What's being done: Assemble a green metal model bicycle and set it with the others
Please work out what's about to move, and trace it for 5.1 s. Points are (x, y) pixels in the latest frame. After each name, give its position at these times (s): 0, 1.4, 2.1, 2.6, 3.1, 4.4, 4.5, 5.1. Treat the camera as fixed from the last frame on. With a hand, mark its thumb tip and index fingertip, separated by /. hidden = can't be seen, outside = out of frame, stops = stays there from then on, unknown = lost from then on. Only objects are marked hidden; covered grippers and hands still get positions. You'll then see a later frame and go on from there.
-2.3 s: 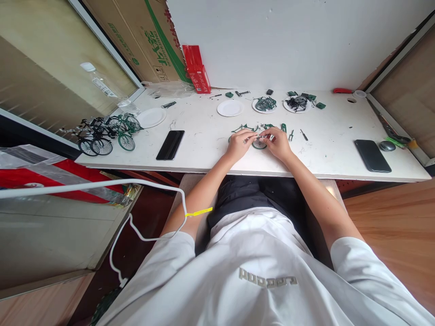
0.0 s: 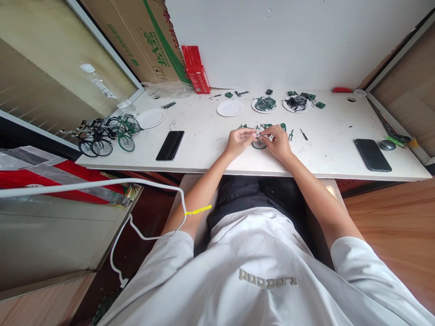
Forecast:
right hand: (259, 136)/(259, 136) (258, 136)/(257, 135) (259, 135)/(259, 134) (259, 135)/(258, 134) (259, 136)/(257, 133) (261, 133)/(258, 134) (260, 135)/(257, 135) (280, 118)/(284, 109)

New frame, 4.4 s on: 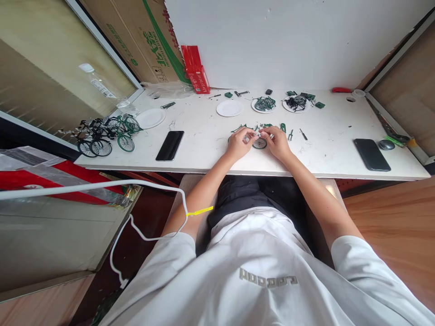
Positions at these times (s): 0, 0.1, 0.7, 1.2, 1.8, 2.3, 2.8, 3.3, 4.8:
right hand: (261, 133)/(258, 134) (260, 135)/(256, 135) (280, 118)/(283, 109) (280, 123)/(281, 117) (281, 125)/(281, 120) (281, 123)/(283, 121) (280, 137)/(278, 138) (276, 137)/(274, 137) (263, 134)/(260, 134)

